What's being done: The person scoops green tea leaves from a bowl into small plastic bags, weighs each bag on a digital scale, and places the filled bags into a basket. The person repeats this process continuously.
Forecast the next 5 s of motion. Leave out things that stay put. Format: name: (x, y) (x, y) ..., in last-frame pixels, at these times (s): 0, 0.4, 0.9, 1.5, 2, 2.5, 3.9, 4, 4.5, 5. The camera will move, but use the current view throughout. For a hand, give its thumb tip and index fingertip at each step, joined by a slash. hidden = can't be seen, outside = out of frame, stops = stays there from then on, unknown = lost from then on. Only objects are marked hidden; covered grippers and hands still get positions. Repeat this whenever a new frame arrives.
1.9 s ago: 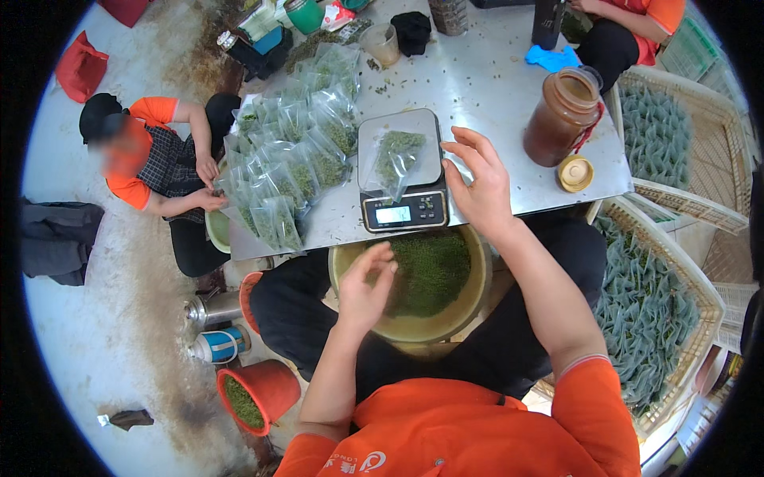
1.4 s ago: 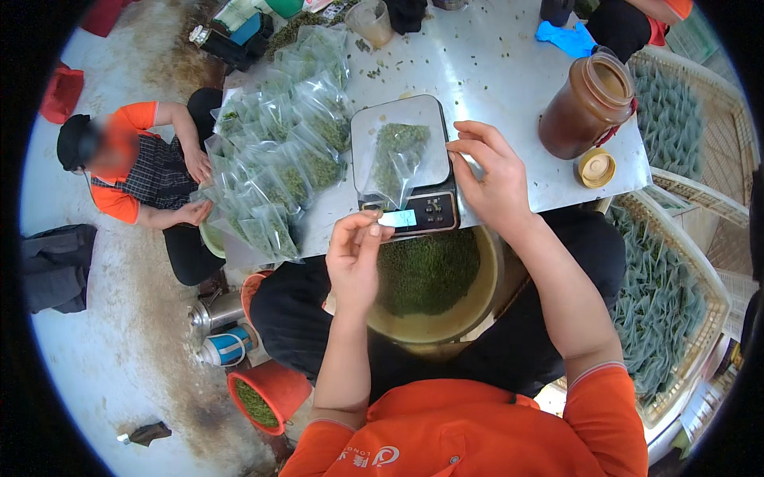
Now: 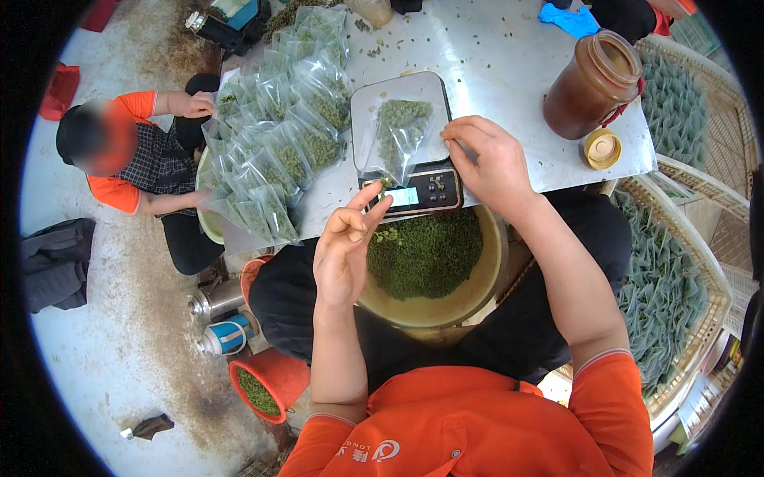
small clear bag of green leaves: (401, 134) (401, 134) (401, 134) (409, 164) (408, 143) (415, 151) hidden hidden hidden hidden
small clear bag of green leaves: hidden hidden hidden (272, 161) (272, 161) (272, 164) (402, 127) (402, 127) (402, 127) (386, 149)
left hand: (358, 234)/(362, 231) (367, 239)/(366, 223) (394, 216)/(390, 182) (381, 207)/(395, 171) (406, 212)/(409, 185) (262, 154)/(262, 153) (432, 252)/(435, 244) (448, 255)/(449, 246) (399, 258)/(399, 247) (375, 196)/(389, 158)
right hand: (457, 144)/(452, 139) (462, 135)/(457, 128) (426, 165)/(418, 154) (424, 172)/(411, 140) (420, 173)/(410, 156) (432, 163)/(425, 149) (694, 296)/(700, 289) (688, 272)/(693, 262) (458, 135)/(454, 119) (411, 200)/(412, 182)

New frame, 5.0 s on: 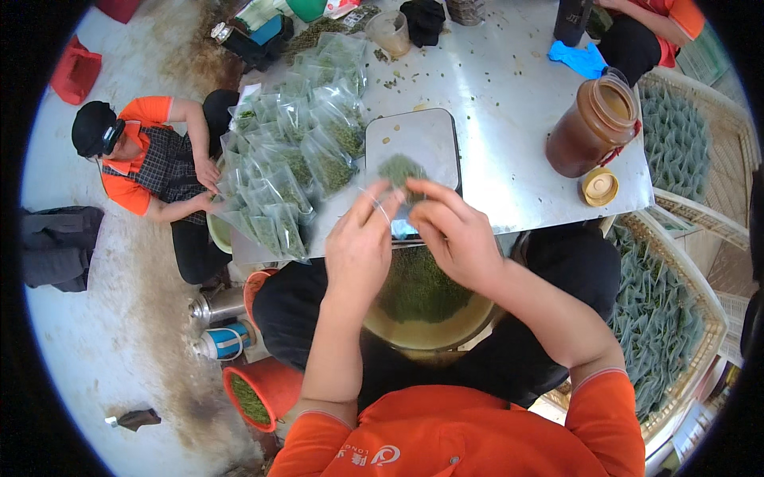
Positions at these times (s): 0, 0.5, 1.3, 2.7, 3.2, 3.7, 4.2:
small clear bag of green leaves: (398, 181) (397, 207) (408, 205) hidden hidden hidden hidden
small clear bag of green leaves: (328, 162) (328, 162) (332, 172) (425, 171) stops
left hand: (384, 223)/(399, 189) (400, 246)/(411, 226) (322, 164)/(319, 154) (428, 302)/(429, 288) (439, 306)/(440, 291) (412, 288)/(409, 275) (431, 275)/(433, 270)
right hand: (417, 229)/(419, 213) (421, 218)/(406, 188) (431, 219)/(423, 210) (680, 344)/(679, 346) (651, 272)/(659, 260) (490, 156)/(487, 145) (482, 156)/(478, 148)

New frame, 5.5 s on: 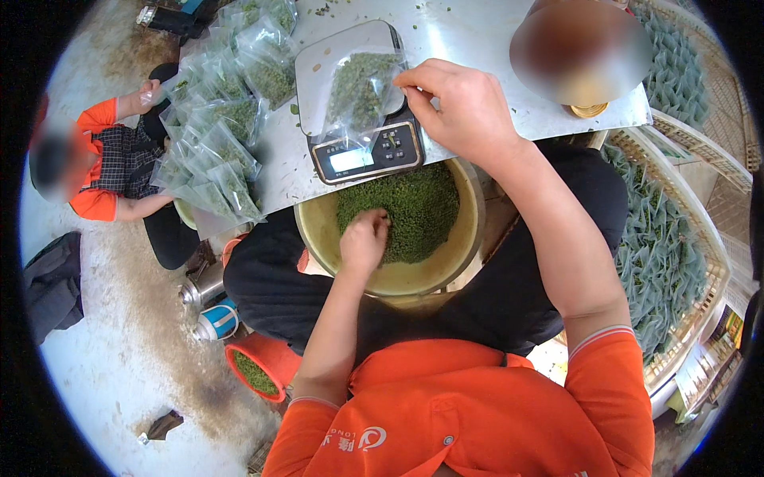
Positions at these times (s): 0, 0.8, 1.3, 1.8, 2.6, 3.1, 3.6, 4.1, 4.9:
small clear bag of green leaves: (361, 92) (361, 92) (361, 92) (361, 92) (361, 92) (361, 92) (361, 92) (355, 112) (351, 123)
small sprig of green leaves: hidden (371, 222) (363, 243) (358, 249) (341, 145) hidden hidden hidden hidden
left hand: (383, 223)/(381, 216) (364, 233)/(364, 229) (346, 245)/(353, 245) (350, 248)/(358, 246) (345, 153)/(337, 145) (340, 203)/(333, 181) (344, 205)/(336, 183) (340, 162)/(342, 125) (363, 165)/(366, 137)
right hand: (412, 90)/(403, 86) (405, 223)/(399, 200) (387, 242)/(392, 247) (396, 243)/(407, 254) (404, 238)/(417, 242) (410, 231)/(420, 230) (389, 210)/(375, 191) (380, 162)/(378, 148) (376, 131)/(365, 106)

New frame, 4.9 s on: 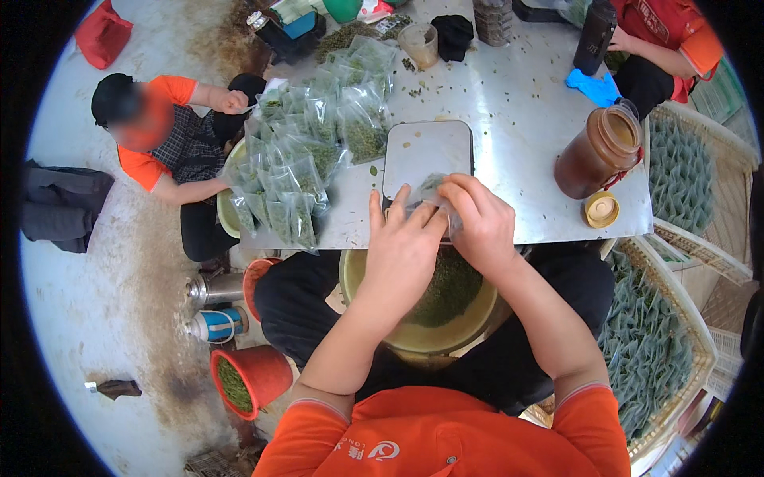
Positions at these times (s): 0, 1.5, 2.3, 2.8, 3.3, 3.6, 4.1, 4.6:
small clear bag of green leaves: (432, 200) (703, 366) hidden hidden hidden hidden hidden hidden
pinch of green leaves: hidden hidden hidden hidden hidden (427, 281) (407, 207) (397, 215)
left hand: (432, 234)/(440, 214) (409, 273)/(410, 262) (436, 306)/(437, 295) (410, 292)/(409, 282) (426, 272)/(431, 260) (416, 283)/(419, 278) (402, 219)/(396, 205) (394, 224)/(383, 212)
right hand: (446, 211)/(446, 191) (704, 372)/(706, 367) (646, 291)/(652, 280) (502, 173)/(501, 161) (489, 170)/(485, 161) (487, 174)/(481, 167) (485, 179)/(479, 171) (482, 183)/(476, 176)

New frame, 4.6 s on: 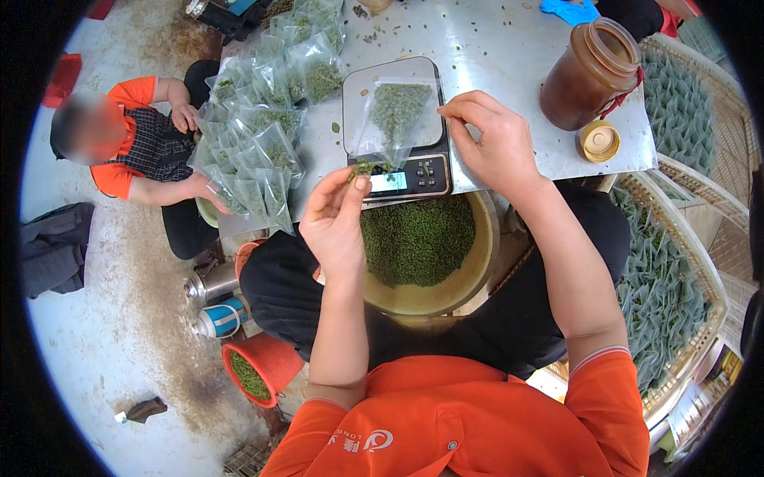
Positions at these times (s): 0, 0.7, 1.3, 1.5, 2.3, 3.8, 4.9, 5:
pinch of green leaves: (363, 171) (365, 213) hidden hidden hidden hidden hidden hidden
left hand: (361, 181)/(347, 170) (354, 219)/(351, 209) (410, 253)/(405, 249) (416, 235)/(409, 227) (379, 219)/(380, 209) (388, 179)/(384, 148) (403, 242)/(404, 236) (387, 226)/(386, 218)

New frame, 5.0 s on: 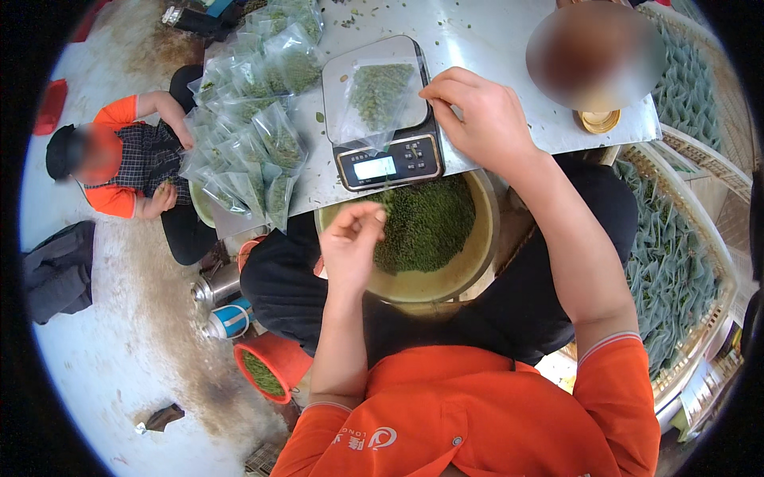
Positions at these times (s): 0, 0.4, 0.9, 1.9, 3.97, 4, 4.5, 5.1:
small clear bag of green leaves: (378, 98) (378, 98) (364, 108) (376, 138) hidden hidden hidden hidden
small clear bag of green leaves: (279, 140) (279, 140) (279, 140) (279, 140) (279, 140) (279, 140) (279, 140) (375, 104)
left hand: (380, 214)/(378, 207) (352, 174)/(346, 164) (378, 164)/(371, 131) (389, 188)/(390, 159) (432, 239)/(432, 228) (433, 242)/(432, 231) (451, 258)/(452, 245) (400, 182)/(364, 138)
right hand: (439, 99)/(428, 97) (438, 102)/(430, 97) (394, 142)/(390, 130) (404, 150)/(389, 130) (678, 333)/(675, 336) (676, 334)/(673, 337) (671, 227)/(682, 210) (410, 149)/(403, 136)

